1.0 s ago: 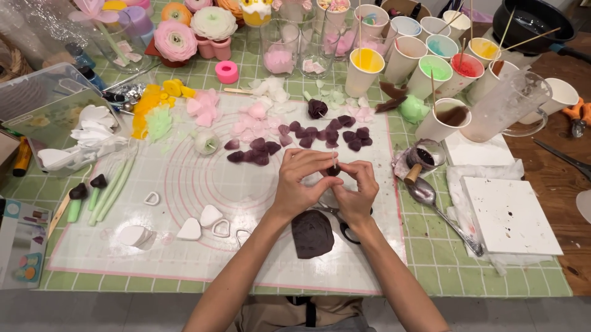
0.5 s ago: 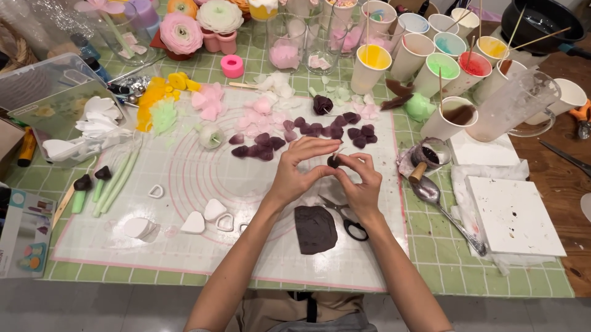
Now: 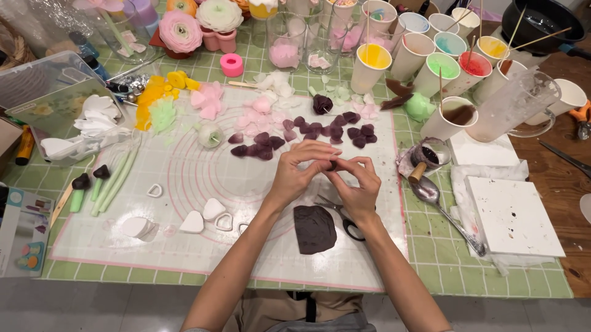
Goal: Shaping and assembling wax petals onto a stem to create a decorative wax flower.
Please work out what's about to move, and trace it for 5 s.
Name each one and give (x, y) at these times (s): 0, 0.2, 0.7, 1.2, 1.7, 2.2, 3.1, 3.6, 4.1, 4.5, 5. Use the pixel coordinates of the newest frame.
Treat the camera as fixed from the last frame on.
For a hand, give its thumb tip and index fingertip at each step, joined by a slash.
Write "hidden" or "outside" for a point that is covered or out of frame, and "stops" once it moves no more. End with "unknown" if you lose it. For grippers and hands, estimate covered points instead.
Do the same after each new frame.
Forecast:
left hand: (331, 168)/(335, 158) (333, 169)/(337, 149) (336, 168)/(341, 152) (338, 170)/(341, 150) (336, 175)/(336, 141) (331, 166)/(337, 164) (339, 171)/(339, 161) (334, 166)/(334, 155) (329, 165)/(330, 164) (333, 167)/(334, 163) (332, 170)/(338, 162)
right hand: (327, 171)/(334, 159) (331, 168)/(339, 156) (333, 169)/(343, 154) (330, 168)/(341, 155) (332, 170)/(334, 158) (327, 175)/(333, 162) (331, 171)/(340, 165) (324, 171)/(334, 162) (320, 179)/(322, 168) (320, 179)/(320, 170) (324, 177)/(329, 162)

